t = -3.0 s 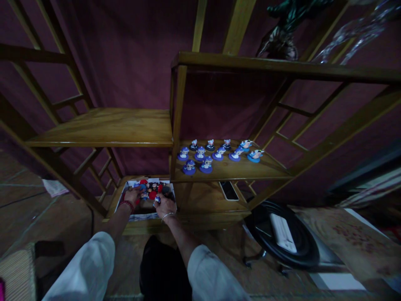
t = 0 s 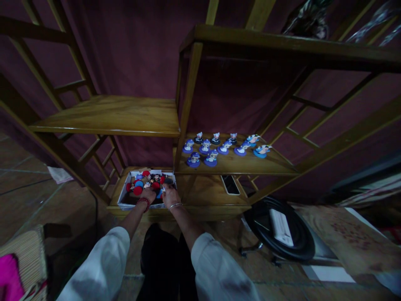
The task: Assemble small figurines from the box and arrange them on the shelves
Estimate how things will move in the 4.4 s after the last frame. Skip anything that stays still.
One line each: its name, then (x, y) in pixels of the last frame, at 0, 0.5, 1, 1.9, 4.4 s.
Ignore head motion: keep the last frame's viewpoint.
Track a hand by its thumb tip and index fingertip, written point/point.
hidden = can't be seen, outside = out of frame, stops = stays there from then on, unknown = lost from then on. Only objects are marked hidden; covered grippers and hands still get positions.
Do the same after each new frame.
left hand: (151, 194)/(154, 194) (151, 194)/(155, 194) (140, 191)/(142, 191) (141, 191)/(140, 189) unknown

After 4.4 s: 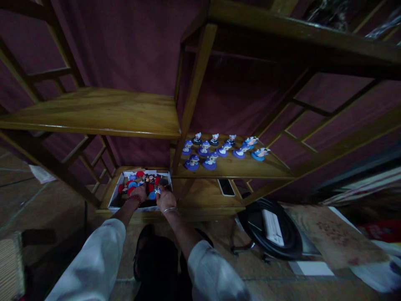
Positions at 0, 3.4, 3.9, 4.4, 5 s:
small purple and white figurine: (158, 193) (163, 200) (172, 207) (198, 227) (209, 247)
round purple figurine base: hidden hidden (161, 211) (187, 239) (202, 267)
right hand: (158, 194)/(159, 189) (161, 202)/(160, 195) (170, 211)/(169, 203) (195, 230)/(194, 218) (207, 254)/(205, 237)

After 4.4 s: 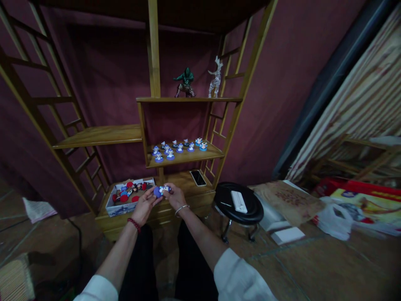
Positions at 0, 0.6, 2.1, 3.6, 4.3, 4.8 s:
small purple and white figurine: (165, 190) (171, 196) (170, 206) (165, 196) stops
round purple figurine base: (157, 192) (163, 198) (162, 209) (158, 200) stops
left hand: (158, 196)/(158, 187) (164, 202)/(163, 193) (162, 212)/(162, 200) (157, 200)/(158, 196) (157, 203)/(156, 194) (157, 205)/(155, 195)
right hand: (163, 191)/(163, 186) (169, 199)/(169, 192) (167, 208)/(168, 200) (164, 199)/(162, 193) (162, 199)/(162, 193) (160, 199)/(162, 196)

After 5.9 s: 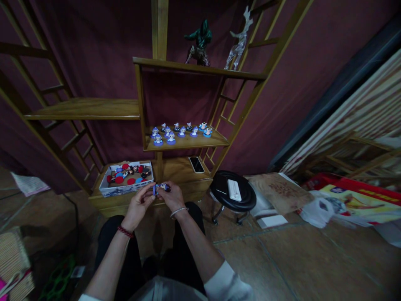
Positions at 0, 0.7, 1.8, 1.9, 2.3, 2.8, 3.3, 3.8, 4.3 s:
small purple and white figurine: (164, 186) (161, 187) (157, 187) (156, 188) (156, 190) (155, 192) (157, 189) (162, 186) (166, 180)
round purple figurine base: (155, 190) (152, 189) (150, 191) (150, 192) (152, 195) (156, 199) (158, 196) (161, 193) (166, 187)
left hand: (156, 197)/(155, 184) (154, 195)/(152, 182) (151, 196)/(151, 187) (151, 197)/(152, 188) (152, 198)/(155, 193) (154, 200)/(159, 195) (156, 197)/(160, 193) (159, 194)/(162, 189) (165, 189)/(167, 185)
right hand: (158, 188)/(160, 186) (157, 188)/(158, 185) (154, 191)/(152, 184) (154, 192)/(152, 184) (155, 193)/(150, 186) (155, 195)/(151, 194) (158, 193)/(151, 188) (160, 191)/(157, 184) (166, 186)/(162, 179)

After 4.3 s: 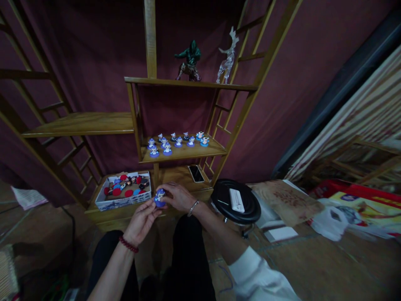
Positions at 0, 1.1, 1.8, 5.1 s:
small purple and white figurine: (160, 194) (171, 182) (170, 178) (170, 191)
round purple figurine base: (160, 202) (171, 189) (170, 185) (172, 199)
left hand: (159, 204)/(161, 200) (169, 189)/(171, 186) (169, 186)/(170, 182) (169, 197)/(170, 195)
right hand: (160, 201)/(157, 193) (172, 188)/(168, 176) (172, 183)/(169, 178) unknown

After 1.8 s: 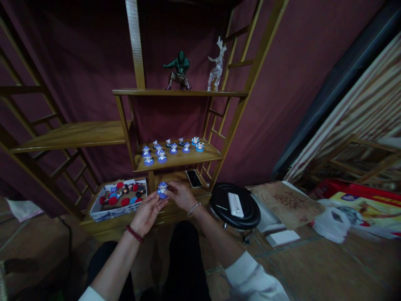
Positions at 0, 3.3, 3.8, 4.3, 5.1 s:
small purple and white figurine: (162, 187) (164, 200) (163, 201) (157, 196) (164, 191)
round purple figurine base: (163, 194) (166, 208) (165, 208) (158, 203) (165, 198)
left hand: (161, 195)/(163, 192) (163, 207)/(164, 204) (162, 207)/(163, 203) (158, 203)/(158, 199) (163, 198)/(165, 193)

